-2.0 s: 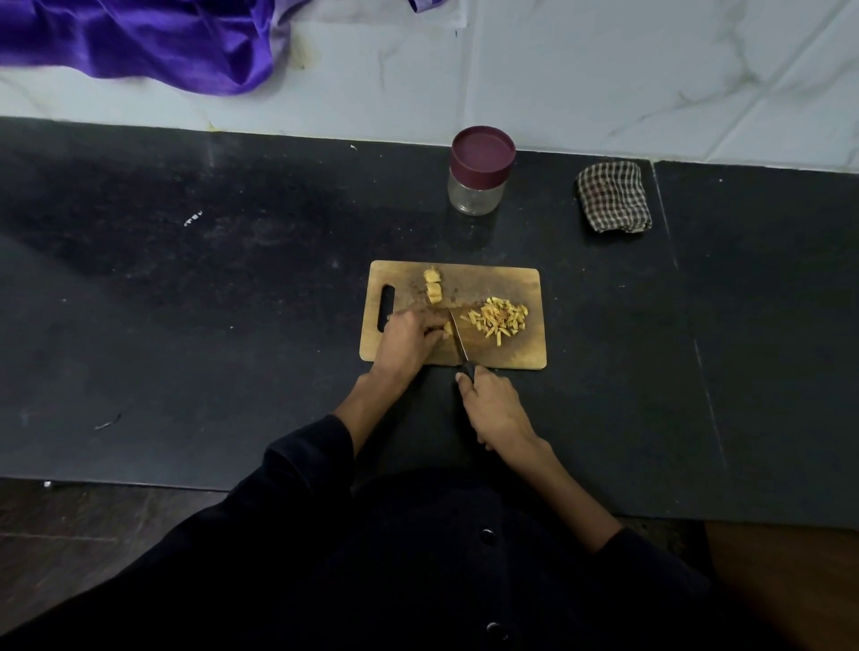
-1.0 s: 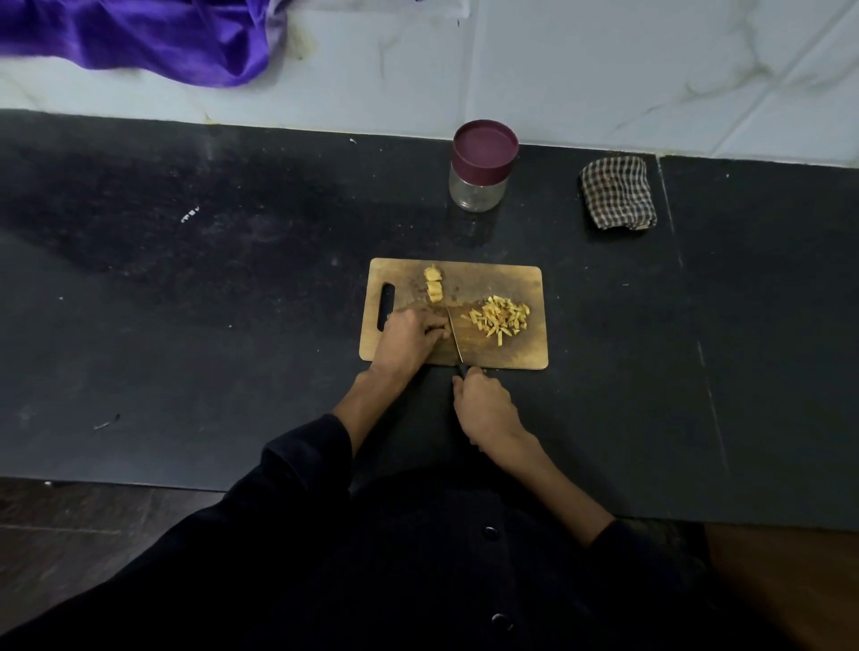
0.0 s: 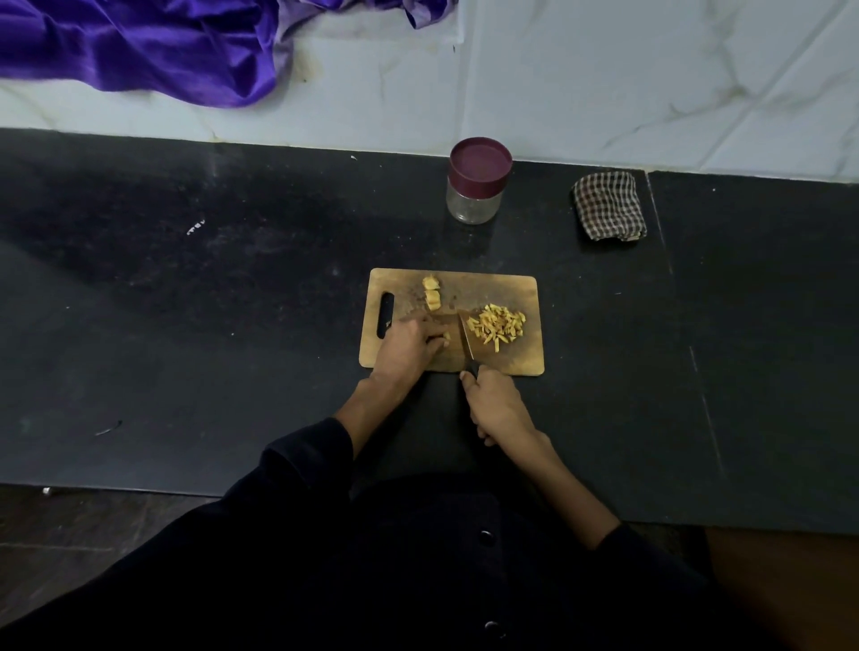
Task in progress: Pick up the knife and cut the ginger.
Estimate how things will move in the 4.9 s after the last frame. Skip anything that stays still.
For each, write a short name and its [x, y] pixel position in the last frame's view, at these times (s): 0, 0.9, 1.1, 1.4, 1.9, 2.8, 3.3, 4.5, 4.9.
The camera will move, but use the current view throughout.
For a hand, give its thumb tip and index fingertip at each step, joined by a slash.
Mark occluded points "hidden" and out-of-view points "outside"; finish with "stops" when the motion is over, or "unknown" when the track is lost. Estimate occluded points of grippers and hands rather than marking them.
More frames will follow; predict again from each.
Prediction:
small black-handled knife: [471, 357] [460, 358] [460, 361] [461, 369] [483, 366] [459, 369] [483, 371] [469, 373] [487, 368]
right hand: [463, 371]/[470, 390] [456, 376]/[463, 393] [457, 379]/[464, 396] [461, 387]/[468, 407] [473, 384]/[480, 402] [458, 385]/[466, 404] [476, 388]/[482, 404] [469, 387]/[476, 399] [482, 380]/[488, 392]

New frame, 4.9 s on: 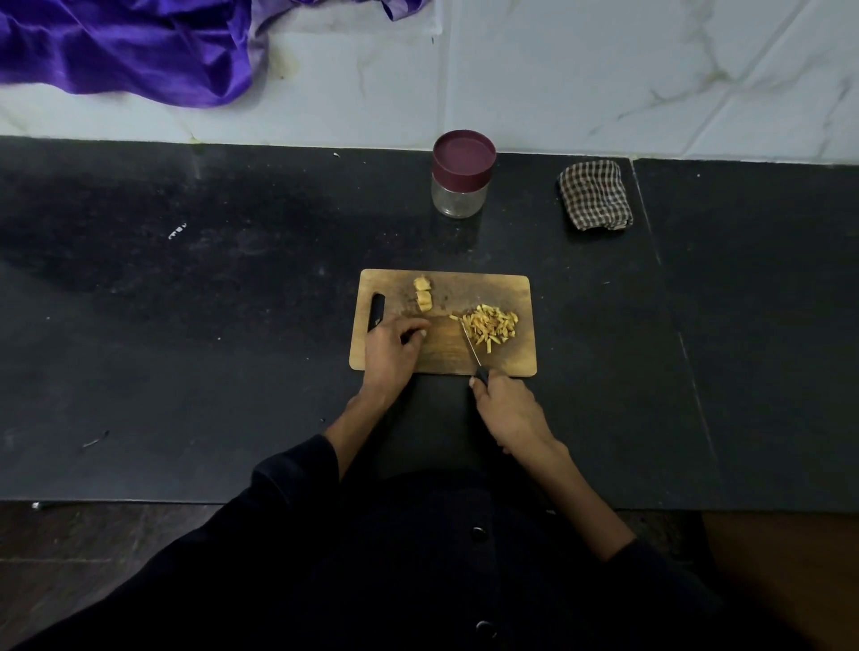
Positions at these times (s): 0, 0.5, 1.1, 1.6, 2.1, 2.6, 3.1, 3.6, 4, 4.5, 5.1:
small black-handled knife: [478, 362] [493, 347] [500, 350] [491, 347] [491, 346] [492, 349] [472, 357] [468, 357] [461, 357] [463, 351] [455, 350]
ginger slice: [424, 297] [424, 297] [424, 297] [424, 297] [422, 293] [414, 296] [435, 335] stops
left hand: [421, 330]/[425, 321] [447, 327]/[454, 313] [437, 341]/[457, 315] [426, 295]/[425, 291] [425, 296]/[419, 279] [409, 301]/[410, 295] [427, 330]/[430, 322] [437, 339]/[433, 316] [436, 339]/[432, 322] stops
right hand: [473, 374]/[480, 386] [491, 361]/[501, 365] [499, 359]/[505, 366] [494, 357]/[492, 359] [494, 359]/[492, 364] [494, 361]/[490, 368] [467, 380]/[469, 385] [463, 379]/[467, 387] [461, 376]/[466, 382] [457, 371]/[466, 380] [449, 367]/[459, 374]

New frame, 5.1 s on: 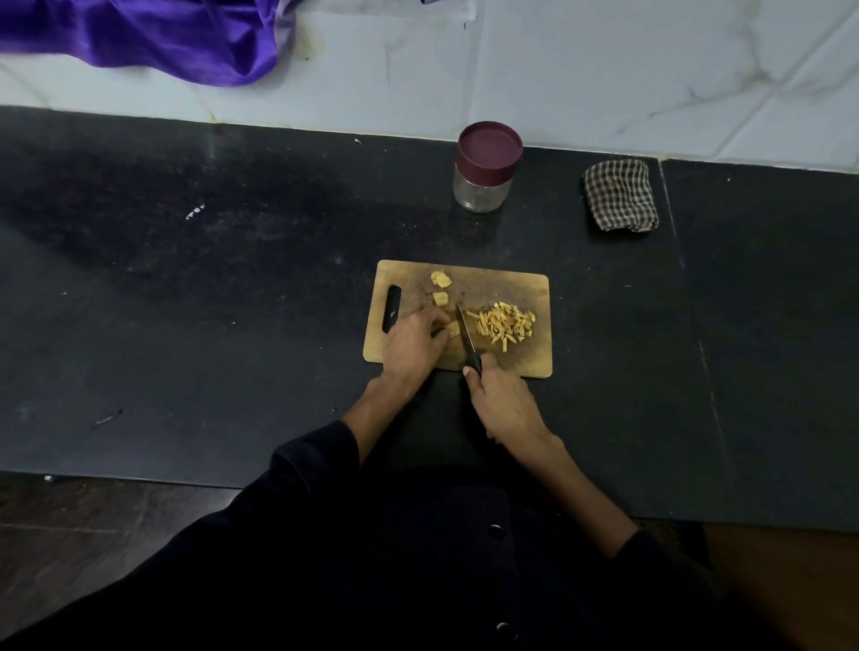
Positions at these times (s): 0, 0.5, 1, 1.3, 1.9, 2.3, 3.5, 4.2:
small black-handled knife: [471, 348] [471, 358] [492, 354] [470, 354] [463, 352] [466, 363] [463, 357] [463, 351]
right hand: [464, 365]/[474, 372] [464, 377]/[473, 385] [483, 373]/[488, 385] [463, 374]/[472, 383] [458, 371]/[467, 374] [463, 387]/[471, 389] [461, 378]/[469, 381] [458, 370]/[466, 375]

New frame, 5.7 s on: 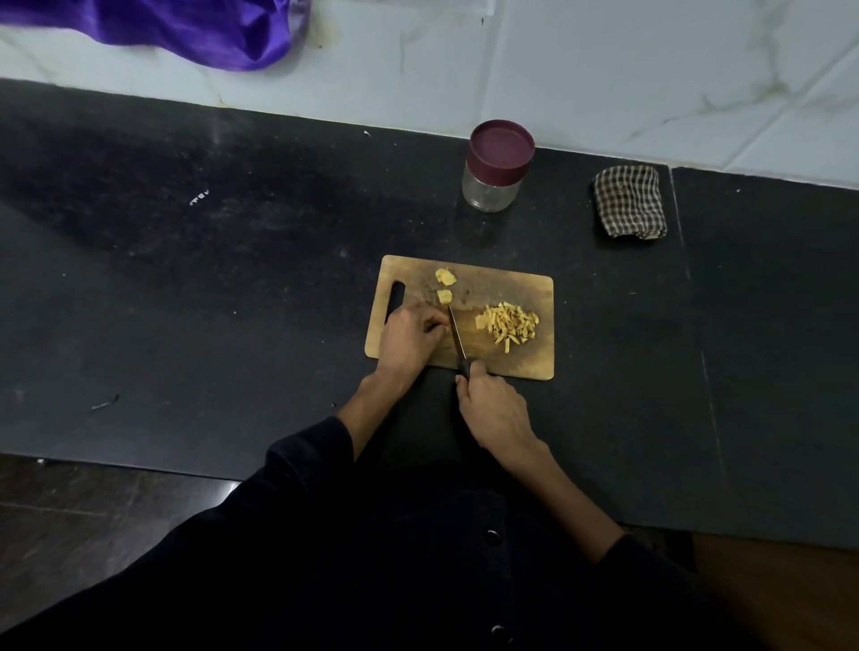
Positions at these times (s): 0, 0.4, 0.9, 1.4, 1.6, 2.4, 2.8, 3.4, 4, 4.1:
small black-handled knife: [462, 353] [466, 363] [451, 356] [492, 347] stops
squarish ginger slice: [444, 295] [444, 295] [444, 295] [445, 297] [447, 295] [450, 333] stops
rounded ginger slice: [444, 276] [444, 276] [444, 276] [444, 276] [444, 276] [444, 276] [446, 278] [443, 307] [442, 330] [440, 331]
left hand: [444, 327]/[446, 320] [444, 326]/[446, 319] [425, 321]/[435, 309] [443, 299]/[442, 284] [447, 295]/[441, 285] [449, 298]/[448, 278] [447, 279]/[451, 271] [440, 304]/[440, 299] [435, 318]/[442, 318] [435, 316]/[447, 318]
right hand: [459, 372]/[467, 377] [466, 383]/[474, 387] [450, 381]/[459, 386] [485, 366]/[491, 377] stops

